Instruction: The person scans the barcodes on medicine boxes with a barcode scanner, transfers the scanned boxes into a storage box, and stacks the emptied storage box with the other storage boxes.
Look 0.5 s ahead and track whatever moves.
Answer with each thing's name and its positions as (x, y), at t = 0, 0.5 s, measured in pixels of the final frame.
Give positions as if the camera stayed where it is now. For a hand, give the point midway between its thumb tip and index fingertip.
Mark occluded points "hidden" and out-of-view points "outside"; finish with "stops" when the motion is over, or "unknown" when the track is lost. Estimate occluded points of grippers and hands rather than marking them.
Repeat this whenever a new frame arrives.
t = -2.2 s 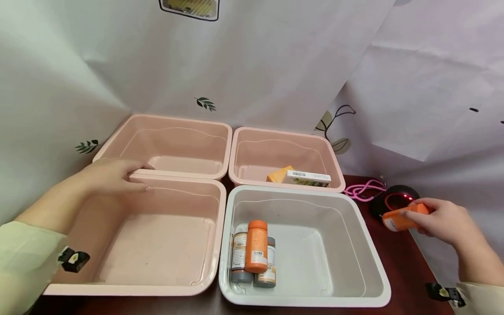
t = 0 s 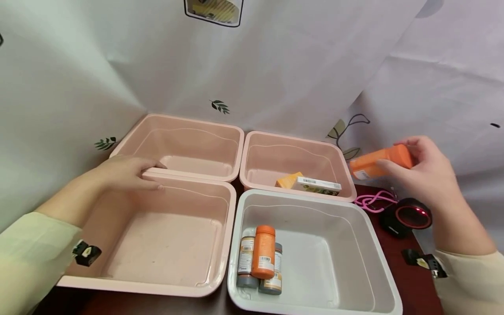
orange medicine bottle: (381, 163) (301, 151)
right hand: (389, 155) (307, 146)

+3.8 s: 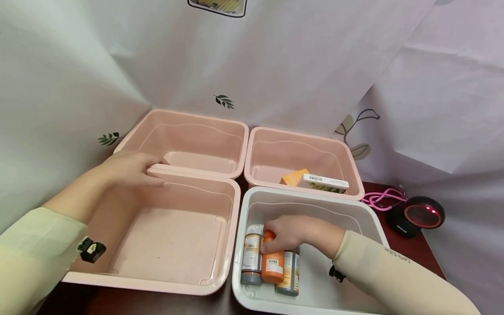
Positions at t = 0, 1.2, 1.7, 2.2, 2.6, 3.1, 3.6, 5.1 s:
orange medicine bottle: (272, 259) (273, 275) (275, 274) (276, 266) (285, 243) (326, 225) (355, 219) (425, 218)
right hand: (261, 249) (273, 268) (278, 263) (278, 261) (292, 238) (330, 222) (364, 222) (438, 210)

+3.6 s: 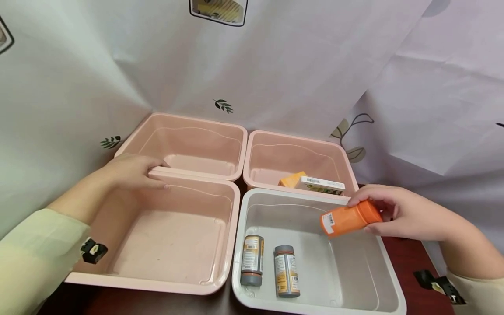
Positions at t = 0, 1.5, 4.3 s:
orange medicine bottle: (350, 219) (418, 217) hidden
right hand: (359, 221) (430, 210) unknown

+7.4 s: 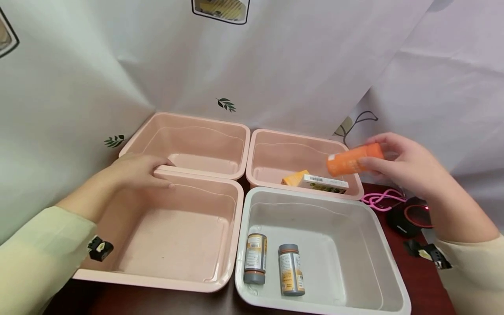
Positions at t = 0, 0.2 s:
orange medicine bottle: (355, 160) (317, 154)
right hand: (362, 154) (323, 148)

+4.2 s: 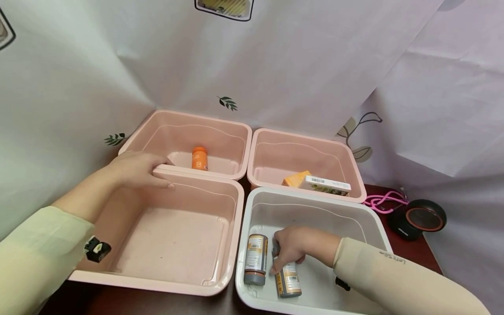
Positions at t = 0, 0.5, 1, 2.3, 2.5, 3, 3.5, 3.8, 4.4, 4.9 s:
gray bottle with white and yellow label: (287, 270) (290, 268) (293, 247) (354, 218) (374, 215) (416, 215) (438, 224) (431, 229) (425, 234) (422, 234)
right hand: (272, 266) (275, 266) (281, 239) (353, 222) (374, 222) (416, 214) (440, 218) (435, 225) (430, 229) (426, 229)

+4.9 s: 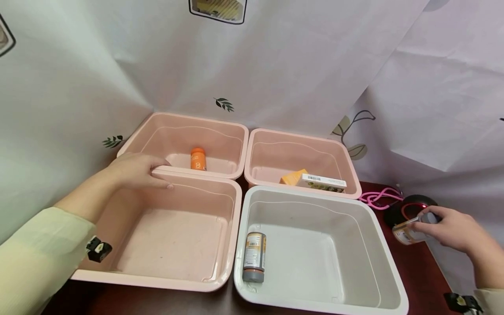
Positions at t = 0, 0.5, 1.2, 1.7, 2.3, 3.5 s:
right hand: (420, 223) (419, 225) (429, 218) (434, 217) (430, 232) (430, 225)

